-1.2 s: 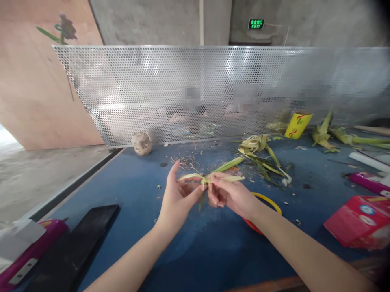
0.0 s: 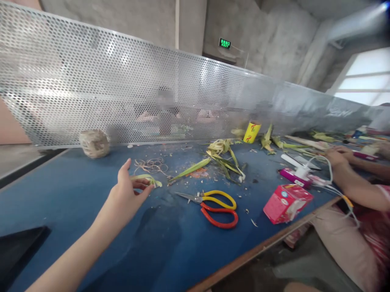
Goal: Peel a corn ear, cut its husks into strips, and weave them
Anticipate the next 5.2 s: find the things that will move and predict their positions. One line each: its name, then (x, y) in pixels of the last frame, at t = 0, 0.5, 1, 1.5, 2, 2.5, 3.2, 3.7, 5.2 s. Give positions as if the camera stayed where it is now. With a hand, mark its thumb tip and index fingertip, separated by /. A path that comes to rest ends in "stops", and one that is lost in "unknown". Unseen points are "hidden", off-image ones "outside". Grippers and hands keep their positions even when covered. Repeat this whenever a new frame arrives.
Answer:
woven corn husk figure: (149, 182) (154, 183) (158, 187) (157, 187) (159, 189) (159, 190) (160, 195) (159, 199) (159, 205)
bunch of pale corn husks: (220, 148) (220, 148) (220, 148) (220, 148) (220, 148) (216, 147) (216, 147) (215, 147) (208, 147)
narrow dark green husk leaf: (224, 168) (224, 168) (223, 153) (222, 143) (222, 136) (226, 170) (226, 170) (226, 170) hidden
left hand: (154, 183)/(130, 160) (159, 185)/(139, 161) (159, 188)/(143, 163) (157, 188)/(144, 163) (159, 191)/(150, 165) (157, 193)/(149, 166) (156, 195)/(151, 171) (156, 196)/(151, 171) (154, 206)/(158, 168)

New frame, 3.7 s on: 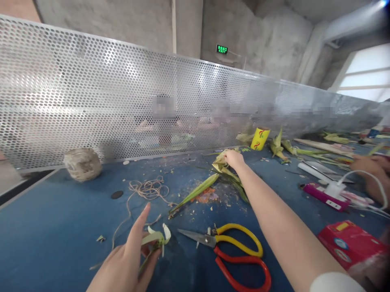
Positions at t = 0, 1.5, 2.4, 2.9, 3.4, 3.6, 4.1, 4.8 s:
woven corn husk figure: (160, 239) (160, 253) (168, 282) stops
long green corn husk: (196, 191) (196, 191) (196, 191) (201, 193) (207, 188) (200, 186) (194, 187) (189, 191)
left hand: (156, 243)/(148, 205) (152, 266)/(157, 205) (160, 246)/(151, 198) (190, 191)/(191, 175) (200, 187)/(198, 172) (195, 183)/(188, 171) (184, 186)/(179, 170) (171, 205)/(163, 188)
right hand: (223, 157)/(224, 155) (194, 165)/(187, 162) (206, 176)/(200, 169) (215, 189)/(210, 191) (219, 186)/(214, 186) (214, 184)/(212, 183) (214, 184)/(209, 189) (209, 177)/(211, 186)

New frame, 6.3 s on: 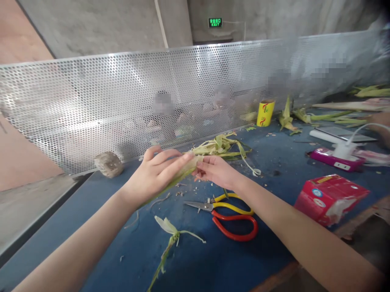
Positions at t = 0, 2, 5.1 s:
right hand: (196, 163)/(195, 169) (208, 157)/(206, 156) (205, 167)/(203, 169)

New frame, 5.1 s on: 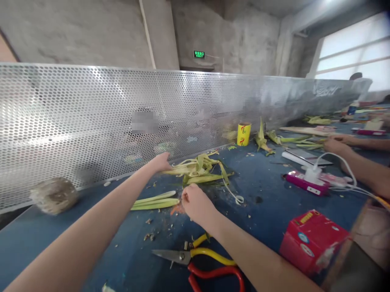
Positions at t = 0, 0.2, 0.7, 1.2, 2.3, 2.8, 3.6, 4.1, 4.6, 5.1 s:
bunch of pale corn husks: (195, 166) (194, 159) (178, 165) (184, 165) (170, 156) (170, 173) (181, 179) (183, 172) (185, 170) (186, 175)
narrow dark green husk leaf: hidden hidden (191, 199) (194, 213) stops
yellow-green corn husk strip: hidden hidden hidden hidden hidden hidden hidden (151, 245) (146, 212) (129, 213)
left hand: (175, 162)/(174, 157) (169, 151)/(182, 138) (149, 156)/(154, 143) unknown
right hand: (186, 199)/(183, 201) (191, 191)/(191, 187) (197, 202)/(196, 196) (205, 178)/(201, 179) (180, 157)/(173, 148) (178, 169)/(175, 167) (185, 174)/(179, 182) (190, 169)/(185, 177) (195, 168)/(191, 174) (191, 177)/(187, 183)

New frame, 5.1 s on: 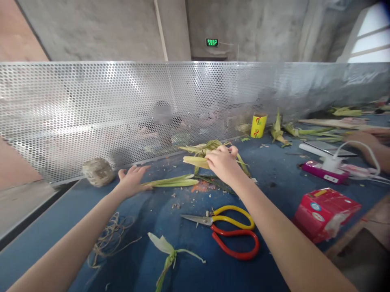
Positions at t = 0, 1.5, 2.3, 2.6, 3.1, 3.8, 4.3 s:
bunch of pale corn husks: (206, 157) (206, 161) (213, 162) (213, 150) (209, 151) stops
yellow-green corn husk strip: (163, 182) (153, 188) stops
pale corn husk leaf: hidden hidden (200, 171) (184, 168) (174, 178) (163, 181) (163, 181)
broad pale yellow corn husk: hidden hidden (209, 146) (307, 88) (250, 107) (233, 94) (251, 96)
left hand: (158, 182)/(154, 166) (190, 169)/(178, 155) (191, 170)/(170, 152) (174, 171)/(160, 157) (162, 173)/(154, 161) (214, 157)/(196, 140) (211, 157)/(194, 142)
right hand: (210, 158)/(207, 164) (196, 166)/(193, 169) (211, 141)/(207, 141) (303, 87)/(296, 78) (248, 106)/(242, 103) (229, 102)/(223, 96) (247, 97)/(242, 92)

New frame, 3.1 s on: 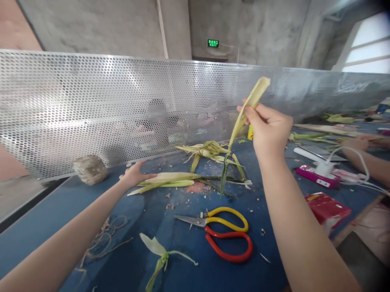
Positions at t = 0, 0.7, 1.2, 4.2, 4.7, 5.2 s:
narrow dark green husk leaf: (213, 181) (213, 181) (213, 181) (213, 181) (206, 179) (214, 175)
broad pale yellow corn husk: (249, 109) (228, 96) (248, 98) (164, 178) (161, 185) (161, 185)
left hand: (157, 172)/(150, 159) (210, 157)/(193, 140) (207, 157)/(191, 141) unknown
right hand: (246, 107)/(241, 104) (228, 102)/(222, 96) (246, 99)/(241, 93) (172, 164)/(166, 161) (213, 185)/(213, 178) (225, 176)/(221, 175)

